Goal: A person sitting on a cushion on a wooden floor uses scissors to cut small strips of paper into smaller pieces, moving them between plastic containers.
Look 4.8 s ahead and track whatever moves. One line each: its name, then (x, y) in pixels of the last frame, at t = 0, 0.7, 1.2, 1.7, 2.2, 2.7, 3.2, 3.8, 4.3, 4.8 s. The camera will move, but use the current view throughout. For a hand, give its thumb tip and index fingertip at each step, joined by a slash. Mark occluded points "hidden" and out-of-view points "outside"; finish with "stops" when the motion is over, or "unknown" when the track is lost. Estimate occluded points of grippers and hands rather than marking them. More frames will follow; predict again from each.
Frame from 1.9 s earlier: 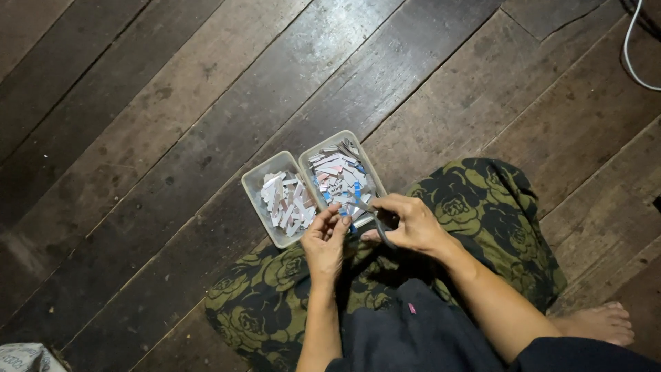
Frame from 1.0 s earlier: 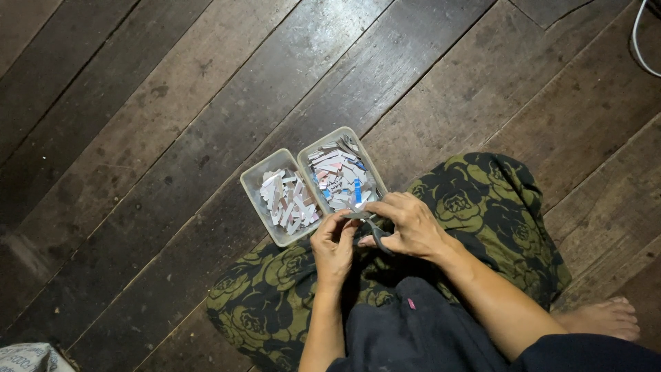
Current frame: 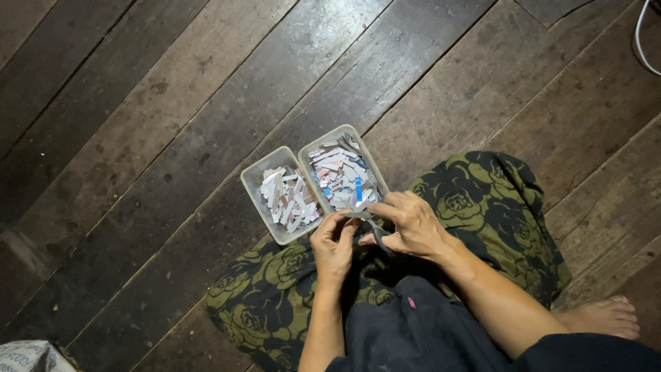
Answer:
left hand: (356, 219)/(355, 215) (343, 218)/(332, 200) (345, 221)/(329, 202) (347, 226)/(334, 208) (348, 228)/(336, 210) (346, 228)/(334, 209) (335, 213)/(322, 208) (336, 213)/(328, 208) (346, 220)/(329, 204) (352, 221)/(332, 208)

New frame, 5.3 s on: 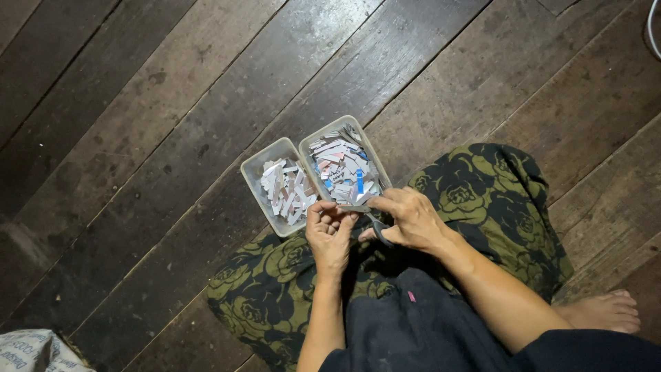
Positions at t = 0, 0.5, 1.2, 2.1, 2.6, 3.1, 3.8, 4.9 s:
dark-handled metal scissors: (370, 213) (375, 206) (371, 217) (376, 205) (382, 191) stops
blue paper strip: (346, 210) (347, 208) (343, 216) (333, 207) (296, 203) stops
left hand: (353, 213)/(332, 204) (352, 211)/(329, 200) (351, 219)/(332, 203) (330, 208)/(313, 201) (342, 198)/(335, 182) (353, 202)/(350, 183) (347, 198)/(357, 186) (352, 195)/(363, 193)
right hand: (363, 237)/(369, 207) (364, 231)/(370, 202) (365, 240)/(369, 208) (366, 224)/(371, 200) (370, 208)/(378, 184) stops

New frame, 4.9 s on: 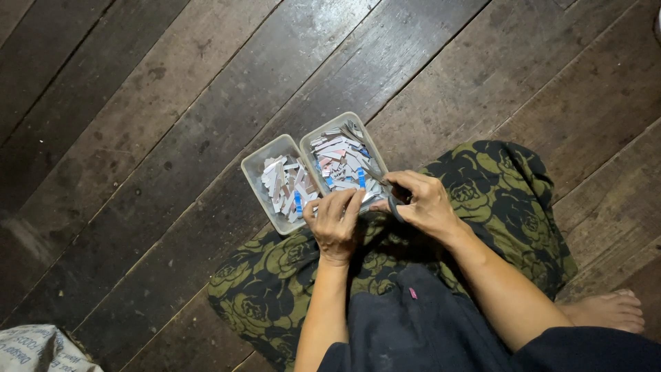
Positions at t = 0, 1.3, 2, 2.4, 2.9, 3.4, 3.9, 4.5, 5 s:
dark-handled metal scissors: (386, 188) (373, 211) stops
left hand: (355, 193)/(366, 191) (347, 205)/(341, 196) (354, 208)/(336, 201) (353, 208)/(336, 204) (353, 209)/(335, 205) (355, 205)/(335, 204) (348, 206)/(325, 199) (354, 211)/(334, 202) (355, 211)/(334, 204)
right hand: (374, 202)/(382, 179) (364, 232)/(371, 200) (365, 230)/(372, 201) (365, 230)/(370, 202) (365, 230)/(371, 203) (367, 226)/(373, 203) (365, 230)/(372, 201) stops

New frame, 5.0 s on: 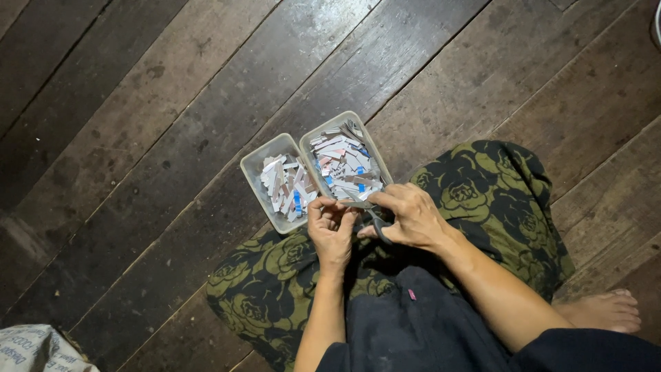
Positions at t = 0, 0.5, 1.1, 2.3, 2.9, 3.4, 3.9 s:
gray-brown paper strip: (346, 207) (349, 204) (342, 211) (341, 211) (333, 210) (335, 213) (343, 210)
left hand: (354, 210)/(332, 202) (355, 206)/(331, 201) (348, 211)/(326, 199) (351, 213)/(328, 202) (338, 206)/(324, 208) stops

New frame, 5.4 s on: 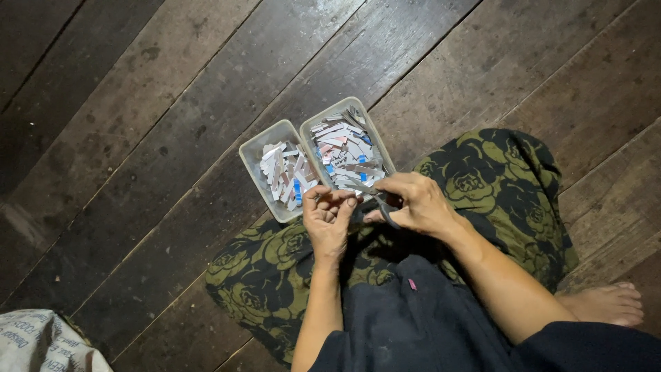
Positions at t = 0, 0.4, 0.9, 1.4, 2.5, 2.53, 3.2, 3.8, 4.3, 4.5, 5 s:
dark-handled metal scissors: (376, 197) (374, 205) (375, 206) (375, 205) (414, 168) (412, 168) (401, 149) (381, 163) (374, 172) stops
left hand: (352, 199)/(326, 189) (348, 202)/(326, 187) (353, 205)/(331, 193) (353, 207)/(329, 194) (375, 168)/(375, 171) (374, 169)/(374, 172) (369, 173)/(372, 172) (349, 167)/(349, 163) (353, 170)/(353, 160) (352, 171)/(355, 162) (352, 172)/(356, 167)
right hand: (366, 219)/(371, 190) (366, 225)/(372, 195) (368, 224)/(372, 196) (368, 224)/(373, 196) (389, 176)/(396, 158) (387, 177)/(395, 158) (381, 165)/(386, 145) (368, 178)/(376, 155) (362, 192)/(373, 164) stops

